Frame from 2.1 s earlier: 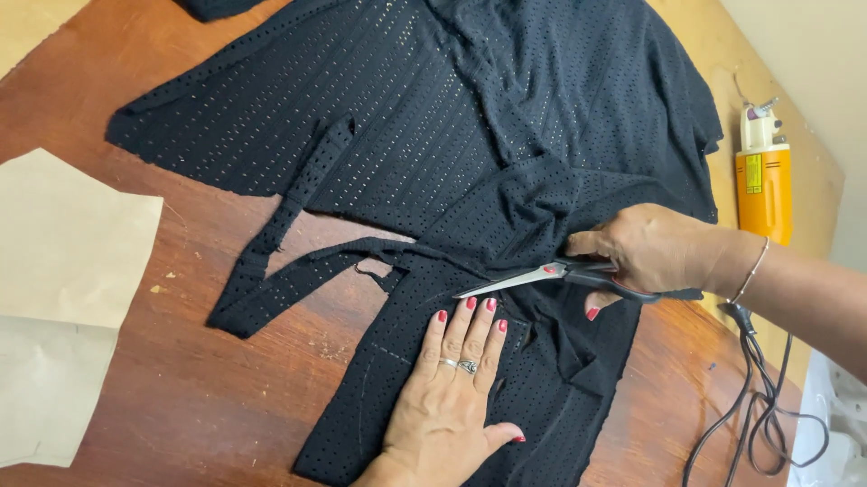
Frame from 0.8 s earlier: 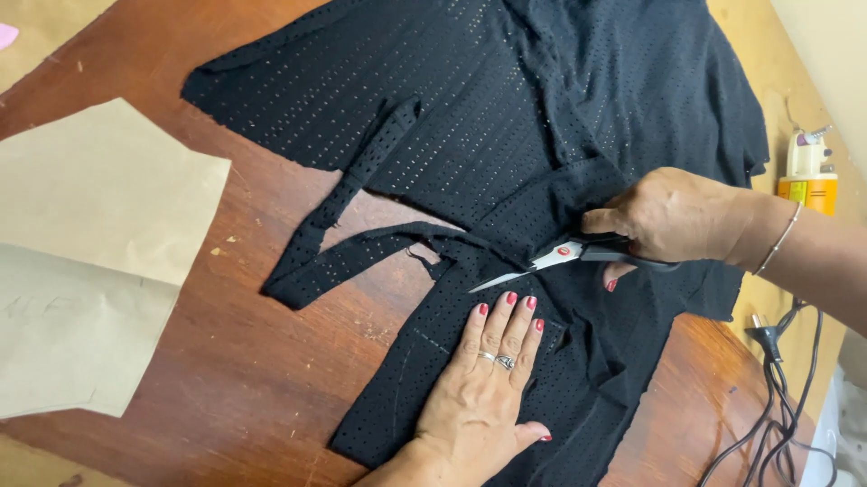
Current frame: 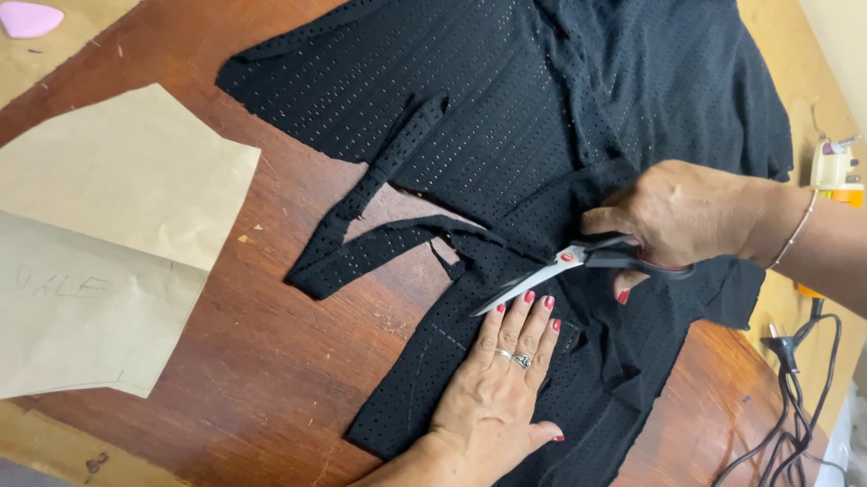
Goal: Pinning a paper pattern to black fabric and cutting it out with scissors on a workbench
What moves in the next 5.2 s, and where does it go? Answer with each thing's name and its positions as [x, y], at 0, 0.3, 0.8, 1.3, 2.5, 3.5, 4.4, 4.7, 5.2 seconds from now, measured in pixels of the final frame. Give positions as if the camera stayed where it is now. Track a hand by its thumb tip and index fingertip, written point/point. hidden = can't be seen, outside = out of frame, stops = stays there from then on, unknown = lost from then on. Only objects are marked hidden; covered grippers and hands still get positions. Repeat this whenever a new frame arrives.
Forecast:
black-handled scissors: [578, 256] [565, 256] [547, 250] [535, 249] [579, 265] outside outside outside outside
large black perforated fabric: [549, 169] [551, 166] [548, 159] [546, 156] [556, 177] [603, 283] [602, 264] [585, 262] [586, 267]
left hand: [562, 431]/[556, 318] [561, 432]/[556, 320] [561, 432]/[557, 320] [561, 432]/[558, 321] [573, 454]/[564, 327] outside outside outside outside
right hand: [617, 299]/[581, 233] [601, 297]/[565, 231] [588, 287]/[560, 222] [576, 283]/[545, 216] [630, 315]/[594, 227] outside outside outside outside

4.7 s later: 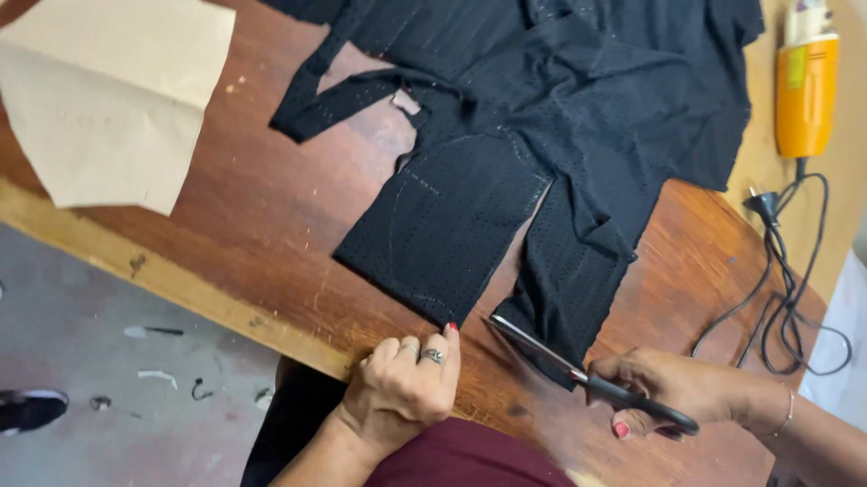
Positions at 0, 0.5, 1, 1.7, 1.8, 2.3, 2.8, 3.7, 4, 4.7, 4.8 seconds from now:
black-handled scissors: [589, 381] [550, 400] [514, 377] [521, 357] [519, 351] [521, 334] [511, 322] [482, 320] [480, 327] [553, 352] [552, 380]
large black perforated fabric: [522, 81] [521, 82] [510, 75] [511, 67] [512, 65] [515, 64] [512, 59] [516, 58] stops
small black fabric scrap: hidden hidden hidden hidden hidden hidden hidden hidden hidden [278, 252] [269, 235]
left hand: [449, 332]/[451, 331] [443, 327]/[443, 338] [441, 325]/[443, 326] [433, 319]/[432, 343] [432, 319]/[431, 340] [419, 326]/[426, 351] [418, 328]/[425, 354] [411, 327]/[421, 352] [410, 328]/[420, 357] [245, 261]/[246, 252] [250, 242]/[253, 222]
right hand: [608, 436]/[593, 412] [571, 449]/[565, 441] [521, 426]/[520, 413] [532, 413]/[535, 390] [531, 405]/[535, 380] [537, 388]/[546, 357] [529, 377]/[546, 341] [494, 376]/[512, 343] [490, 380]/[507, 350] [591, 417]/[549, 406] [570, 430]/[550, 417]

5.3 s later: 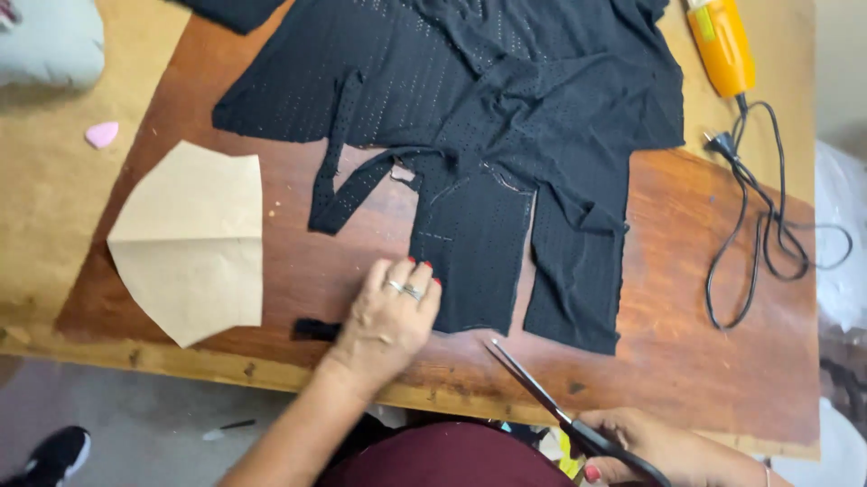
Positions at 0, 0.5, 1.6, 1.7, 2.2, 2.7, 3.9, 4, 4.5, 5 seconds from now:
black-handled scissors: [569, 422] [528, 421] [512, 404] [510, 399] [509, 403] [496, 394] [457, 377] [455, 374] [446, 360] [441, 350]
large black perforated fabric: [474, 101] [464, 113] [447, 107] [447, 107] [448, 111] [446, 106] [445, 79] [443, 80] [444, 75] [453, 71]
left hand: [420, 290]/[431, 281] [421, 317]/[434, 321] [432, 300]/[426, 310] [433, 303]/[455, 281] [416, 337]/[473, 261] [415, 336]/[471, 261] [395, 285]/[403, 297] stops
right hand: [582, 467]/[567, 453] [517, 462]/[524, 454] [499, 444]/[518, 435] [497, 441]/[509, 429] [494, 449]/[524, 437] [479, 438]/[514, 432] [441, 420]/[461, 424] [436, 413]/[463, 419] [426, 395]/[446, 407] [413, 382]/[439, 395]

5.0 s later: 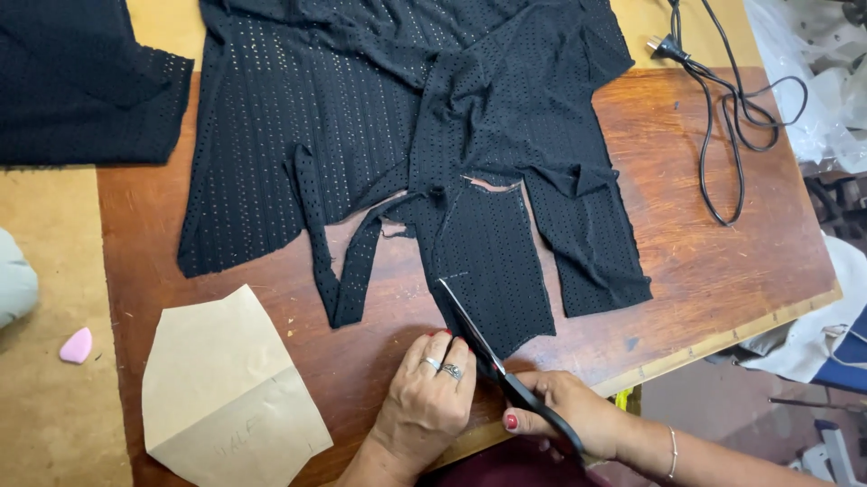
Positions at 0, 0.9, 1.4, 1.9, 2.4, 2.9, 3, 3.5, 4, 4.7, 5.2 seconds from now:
black-handled scissors: [505, 375] [484, 361] [476, 346] [473, 332] [517, 370] [559, 361] [559, 341] [583, 345] [514, 376] [485, 350] [591, 304]
large black perforated fabric: [413, 119] [424, 112] [428, 109] [432, 106] [433, 105] [445, 105] [441, 105] [441, 105] [443, 110] stops
black fabric panel with chalk outline: hidden hidden hidden hidden [497, 269] [497, 269] [497, 269] [498, 261] [516, 270] stops
left hand: [456, 356]/[465, 356] [468, 365]/[466, 375] [466, 379]/[464, 377] [459, 387]/[456, 383] [385, 332]/[386, 346] [441, 277]/[450, 270] [459, 308]/[467, 282] [564, 389]/[552, 308] [443, 261]/[448, 267] [441, 262]/[444, 274] [444, 276]/[449, 272]
right hand: [496, 419]/[523, 416] [481, 391]/[500, 401] [480, 363]/[486, 391] [471, 346]/[479, 380] [531, 412]/[512, 418] [550, 411]/[555, 391] [545, 385]/[550, 342] [583, 401]/[574, 385] [510, 406]/[523, 418] [474, 378]/[490, 391] [574, 350]/[585, 313]

